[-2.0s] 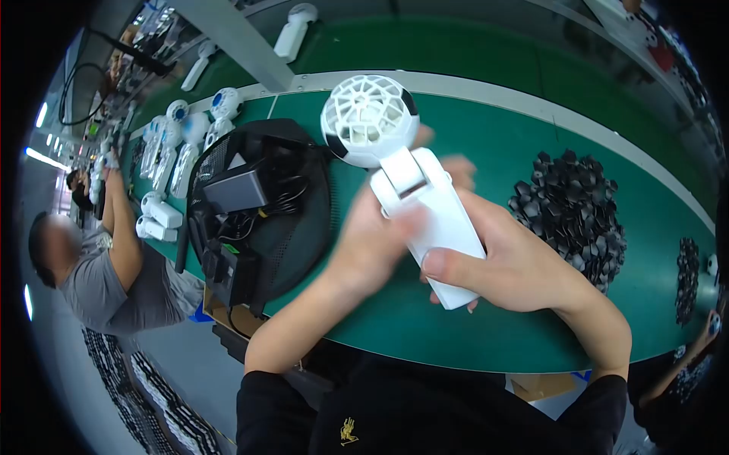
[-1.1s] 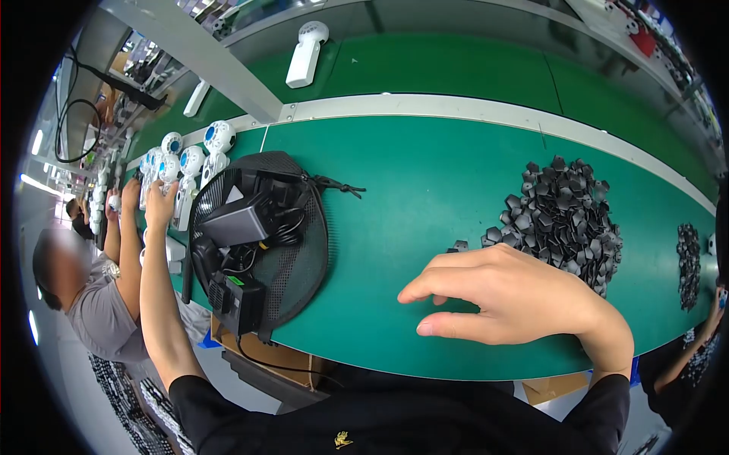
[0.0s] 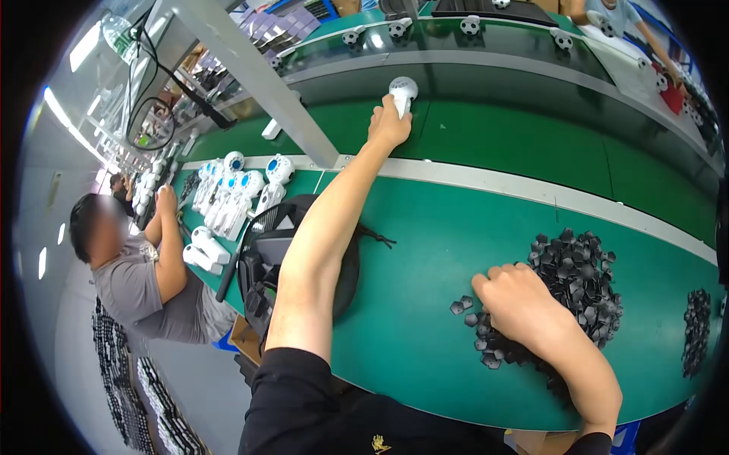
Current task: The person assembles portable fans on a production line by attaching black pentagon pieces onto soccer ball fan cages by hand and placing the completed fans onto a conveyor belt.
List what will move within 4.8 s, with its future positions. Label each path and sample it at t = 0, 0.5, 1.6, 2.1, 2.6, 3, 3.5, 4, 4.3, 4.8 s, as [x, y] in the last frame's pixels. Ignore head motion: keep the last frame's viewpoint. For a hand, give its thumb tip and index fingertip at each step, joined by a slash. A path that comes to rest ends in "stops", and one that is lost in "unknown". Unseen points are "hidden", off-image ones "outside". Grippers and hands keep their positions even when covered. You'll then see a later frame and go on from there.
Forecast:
white soccer ball fan: [401, 100] [408, 154] [415, 283] [421, 285] [430, 290] [427, 289] [411, 294] [405, 293] [409, 290] [416, 285]
left hand: [410, 123]/[391, 101] [355, 107]/[438, 118] [378, 233]/[417, 221] [447, 295]/[421, 221] [422, 308]/[427, 215] [446, 317]/[427, 233] [441, 301]/[426, 240] [443, 298]/[424, 234] [443, 292]/[422, 230] [442, 286]/[422, 226]
right hand: [496, 304]/[494, 294] [484, 290]/[493, 290] [446, 285]/[457, 284] [449, 282]/[455, 283] [457, 299]/[451, 246] [461, 290]/[451, 256] [462, 279]/[446, 253] [456, 271]/[446, 247] [456, 269]/[446, 243] [456, 263]/[448, 241]

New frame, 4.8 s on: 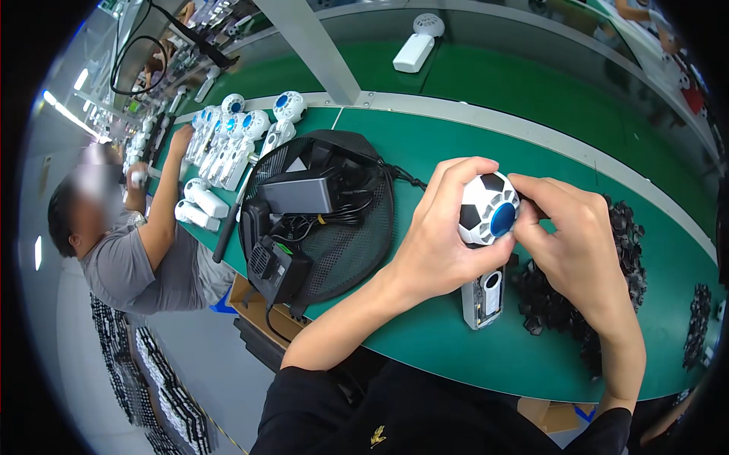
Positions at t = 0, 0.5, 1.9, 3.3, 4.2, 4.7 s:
white soccer ball fan: [487, 237] [488, 237] [497, 242] [503, 244] [499, 252] [494, 251]
black pentagon piece: hidden [524, 201] [528, 202] [520, 230] [503, 281] [493, 274]
left hand: [505, 239]/[489, 165] [506, 239]/[492, 167] [487, 205]/[490, 169] [495, 224]/[492, 177] [460, 219]/[474, 158] [495, 309]/[464, 162]
right hand: [530, 212]/[523, 185] [537, 203]/[526, 186] [548, 210]/[536, 200] [526, 236]/[527, 229] [509, 272]/[500, 207] [499, 282]/[494, 209]

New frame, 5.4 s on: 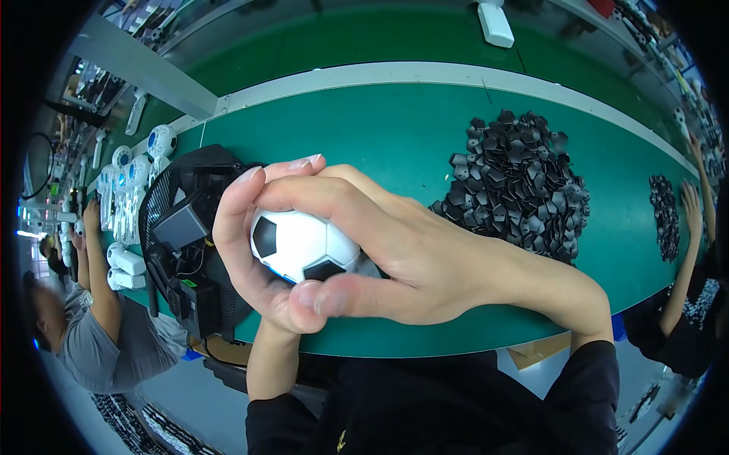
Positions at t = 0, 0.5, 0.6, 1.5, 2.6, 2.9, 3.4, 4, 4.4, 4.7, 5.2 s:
white soccer ball fan: [302, 245] [314, 258] [319, 260] [314, 221] [323, 225] [319, 232] [316, 221] [340, 239] [326, 234] [343, 230] [308, 249]
left hand: [320, 302]/[241, 161] [346, 354]/[238, 163] [354, 354]/[260, 181] [249, 166]/[280, 139] [276, 143]/[317, 130] [268, 150]/[310, 133] [247, 156]/[277, 144] [242, 174]/[291, 133] [247, 215]/[289, 145] [273, 191]/[308, 148] [242, 153]/[291, 142]
right hand: [317, 292]/[269, 204] [321, 314]/[271, 235] [321, 323]/[269, 245] [403, 208]/[404, 193] [349, 200]/[355, 163] [352, 198]/[361, 178] [397, 241]/[402, 222] [341, 183]/[329, 164] [339, 262]/[359, 190] [400, 210]/[418, 195] [398, 203]/[407, 198]

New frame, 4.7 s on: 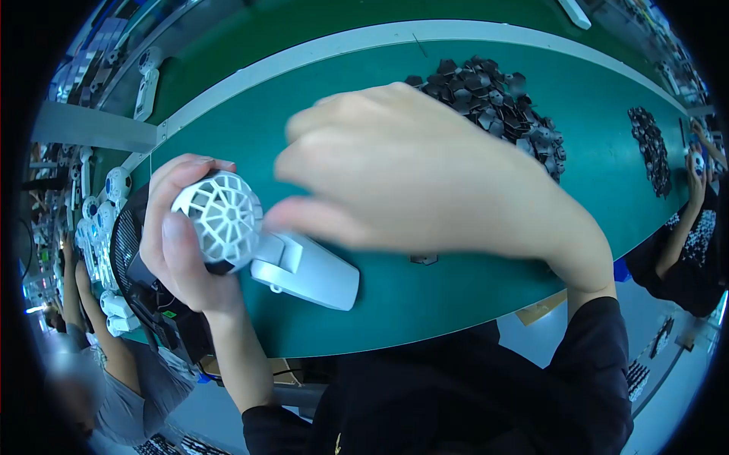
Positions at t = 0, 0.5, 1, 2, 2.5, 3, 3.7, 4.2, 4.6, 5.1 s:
white soccer ball fan: [256, 241] [240, 264] [244, 284] [261, 292] [253, 287] outside hidden hidden hidden hidden
white soccer ball fan: hidden hidden hidden [89, 161] [89, 161] [89, 161] [246, 7] [255, 187] [294, 202] [281, 212]
black pentagon piece: hidden hidden [262, 220] [270, 249] hidden hidden hidden hidden hidden hidden
black pentagon piece: hidden hidden hidden hidden hidden hidden hidden hidden [298, 152] [279, 185]
left hand: [171, 225]/[207, 165] [159, 187]/[195, 162] [188, 186]/[218, 182] [228, 181]/[279, 179] [193, 187]/[239, 180] [228, 156]/[227, 131] outside/[249, 3] [165, 153]/[249, 99] [231, 152]/[294, 134] [296, 185]/[241, 124]
right hand: [312, 204]/[333, 182] [315, 195]/[321, 187] [294, 215]/[284, 216] [294, 249]/[260, 236] [292, 239]/[279, 154] outside [408, 151]/[401, 143] [358, 143]/[353, 140] [309, 158]/[290, 138] [305, 120]/[315, 118]

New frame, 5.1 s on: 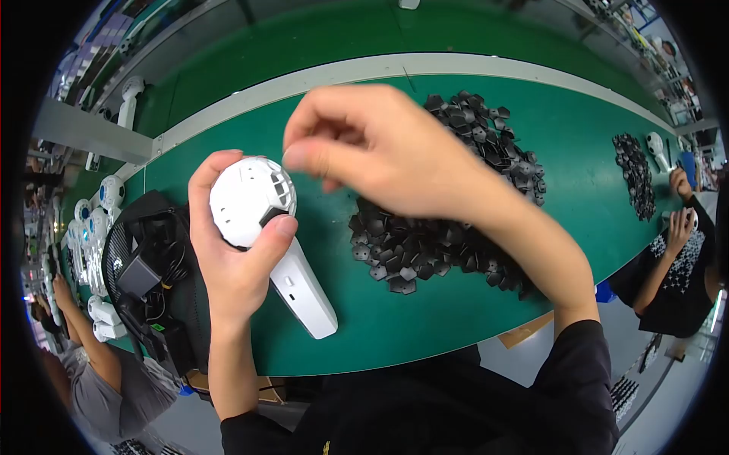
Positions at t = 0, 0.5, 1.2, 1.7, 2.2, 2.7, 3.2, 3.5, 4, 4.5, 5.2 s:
white soccer ball fan: [271, 237] [285, 257] [287, 279] [286, 263] [284, 272] [285, 271] [293, 277] [274, 275] [274, 276] [264, 278] [267, 271]
black pentagon piece: [273, 217] [274, 250] hidden hidden hidden hidden hidden hidden hidden hidden hidden
left hand: [289, 220]/[239, 155] [271, 214]/[278, 168] [240, 208]/[292, 199] [224, 192]/[264, 175] [211, 201]/[257, 169] [215, 202]/[257, 178] [213, 225]/[257, 192] [196, 219]/[236, 191] [205, 223]/[246, 204] [190, 231]/[229, 196] [206, 230]/[241, 207]
right hand: [301, 161]/[309, 158] [364, 172]/[358, 167] [322, 207]/[295, 208] [384, 163]/[388, 147] [288, 215]/[272, 202] [301, 205]/[275, 193] [299, 221]/[262, 199] [295, 237]/[269, 210] [290, 216]/[272, 202] [285, 299]/[250, 222] [363, 202]/[357, 191]

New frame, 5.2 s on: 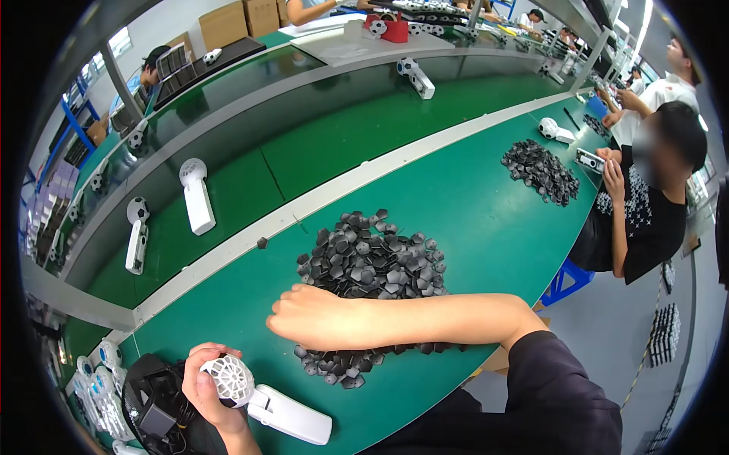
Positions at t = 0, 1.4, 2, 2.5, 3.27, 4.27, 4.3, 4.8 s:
white soccer ball fan: [256, 398] [246, 407] [239, 420] [227, 410] [214, 385] hidden hidden hidden
black pentagon piece: hidden [232, 347] [216, 379] [209, 367] hidden hidden hidden hidden
left hand: [200, 374]/[218, 356] [191, 356]/[206, 343] [197, 363]/[207, 351] [171, 357]/[185, 346] [183, 369]/[179, 337] unknown
right hand: [301, 331]/[294, 324] [231, 344]/[223, 342] [244, 393]/[226, 379] [246, 374]/[225, 367] [260, 294]/[259, 288] [625, 305]/[656, 247] [618, 298]/[645, 244] [579, 228]/[594, 218]

